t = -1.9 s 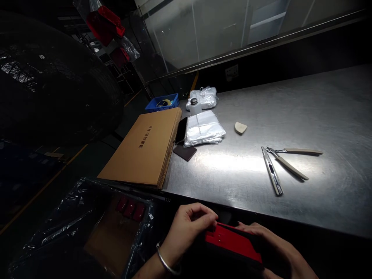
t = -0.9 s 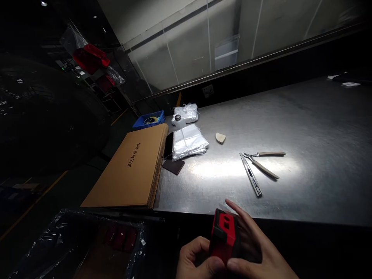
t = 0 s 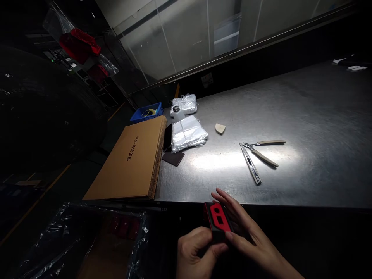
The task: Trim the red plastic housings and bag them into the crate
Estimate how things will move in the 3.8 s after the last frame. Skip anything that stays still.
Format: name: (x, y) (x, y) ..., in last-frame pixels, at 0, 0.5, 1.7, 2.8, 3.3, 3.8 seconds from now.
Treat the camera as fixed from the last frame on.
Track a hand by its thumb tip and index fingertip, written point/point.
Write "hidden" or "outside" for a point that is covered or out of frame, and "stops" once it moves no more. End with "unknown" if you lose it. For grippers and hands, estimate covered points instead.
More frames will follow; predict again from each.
red and black plastic housing: (218, 224) (221, 228) (216, 230) (210, 226) stops
beige-handled flush cutters: (260, 150) (260, 150) (260, 150) hidden hidden (252, 244)
left hand: (225, 244)/(228, 242) (226, 253)/(237, 247) (226, 232)/(227, 221) (216, 241)/(218, 241) (213, 245)/(212, 256) (215, 244)/(212, 256)
right hand: (225, 227)/(218, 192) (230, 240)/(220, 202) (240, 235)/(237, 183) unknown

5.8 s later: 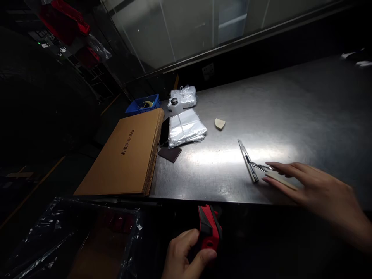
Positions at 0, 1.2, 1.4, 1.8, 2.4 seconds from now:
red and black plastic housing: (210, 229) (213, 262) (214, 274) (215, 277) outside
beige-handled flush cutters: (273, 174) (269, 150) stops
utility knife: (248, 162) (247, 248) (247, 274) (244, 271) (248, 273)
left hand: (217, 251)/(213, 255) (213, 268)/(218, 251) outside/(224, 262) outside/(223, 261) outside/(223, 272)
right hand: (271, 179)/(268, 165) (271, 258)/(243, 244) (269, 267)/(241, 259) (269, 273)/(240, 261) outside/(246, 262)

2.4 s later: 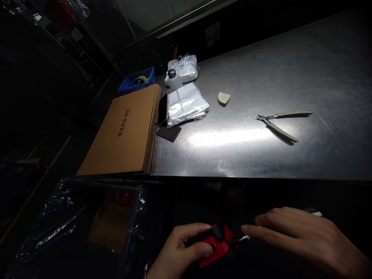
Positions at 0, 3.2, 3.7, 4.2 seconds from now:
red and black plastic housing: (215, 244) hidden hidden (187, 174)
beige-handled flush cutters: (278, 122) (278, 122) (283, 118) (244, 180)
utility knife: (248, 237) (244, 137) stops
right hand: (275, 248)/(243, 227) (242, 156)/(237, 139) (282, 122)/(282, 118) (243, 187)/(240, 166)

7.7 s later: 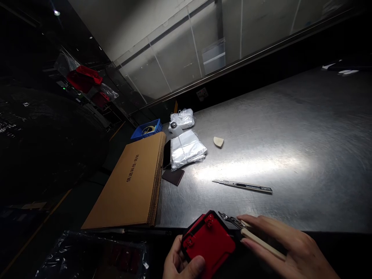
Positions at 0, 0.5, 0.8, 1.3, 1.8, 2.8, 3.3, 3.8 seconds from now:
red and black plastic housing: hidden hidden hidden (212, 243) (204, 225) (204, 260) (208, 278) outside
beige-handled flush cutters: (247, 232) (247, 234) (263, 195) (260, 166) (262, 166) stops
utility knife: (244, 186) (244, 186) (244, 186) (244, 186) (244, 186) (253, 188) (250, 220) outside
right hand: (247, 239)/(240, 219) (248, 243)/(239, 222) (257, 198)/(256, 184) (255, 168)/(261, 159) (254, 169)/(260, 157) (257, 197)/(250, 184) unknown

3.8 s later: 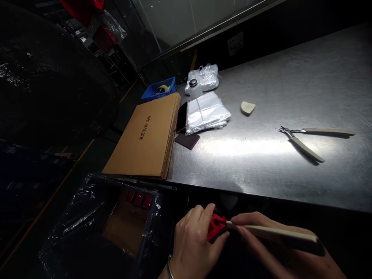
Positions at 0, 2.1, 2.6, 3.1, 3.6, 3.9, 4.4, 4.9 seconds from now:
red and black plastic housing: (217, 226) (241, 213) (239, 219) (241, 223) (241, 222) (239, 220) (240, 222) (241, 223)
utility knife: (276, 235) (274, 155) stops
left hand: (223, 230)/(216, 206) (226, 227)/(215, 194) (224, 229)/(215, 201) (222, 232)/(213, 203) (220, 229)/(214, 203) (216, 228)/(219, 207) (221, 230)/(213, 204) (219, 229)/(214, 204)

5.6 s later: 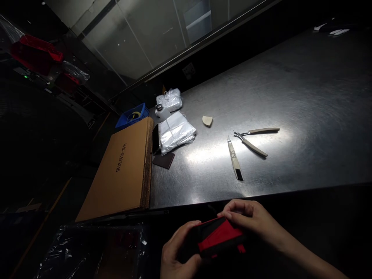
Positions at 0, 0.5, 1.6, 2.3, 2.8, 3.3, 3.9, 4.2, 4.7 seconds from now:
red and black plastic housing: (220, 237) (218, 237) (224, 245) (220, 244) (205, 168) stops
left hand: (203, 253)/(195, 224) (202, 252)/(194, 224) (206, 237)/(206, 218) (203, 236)/(208, 254) (177, 147)/(177, 146) (179, 130)/(178, 131) (180, 131)/(176, 129) (177, 130)/(177, 132) (175, 127)/(173, 131)
right hand: (222, 213)/(224, 221) (224, 218)/(224, 227) (226, 247)/(218, 230) (233, 253)/(217, 222) (214, 176)/(208, 171) unknown

